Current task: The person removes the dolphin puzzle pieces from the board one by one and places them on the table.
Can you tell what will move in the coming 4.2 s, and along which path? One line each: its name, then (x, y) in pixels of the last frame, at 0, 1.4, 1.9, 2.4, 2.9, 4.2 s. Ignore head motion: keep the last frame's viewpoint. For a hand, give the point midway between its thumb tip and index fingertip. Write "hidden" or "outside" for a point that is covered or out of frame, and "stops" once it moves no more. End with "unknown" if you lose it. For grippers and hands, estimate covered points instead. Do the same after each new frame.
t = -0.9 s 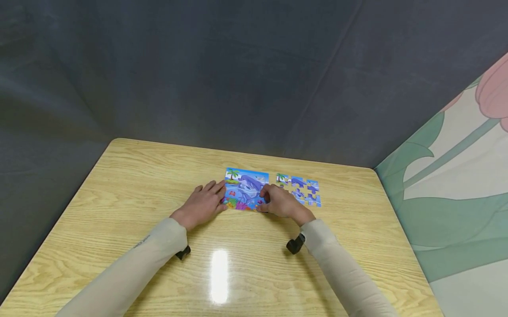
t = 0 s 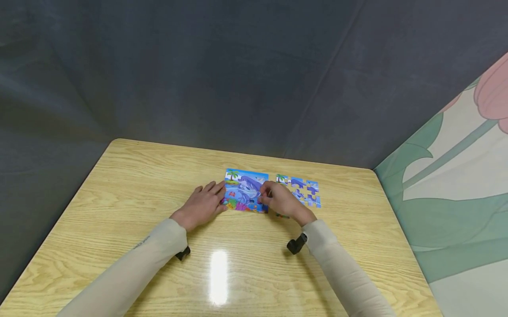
blue corner jigsaw puzzle piece: (261, 203) (298, 202) (310, 208) (320, 216) (320, 219) hidden
right hand: (265, 198) (302, 197) (319, 200) (328, 208) (328, 210) unknown

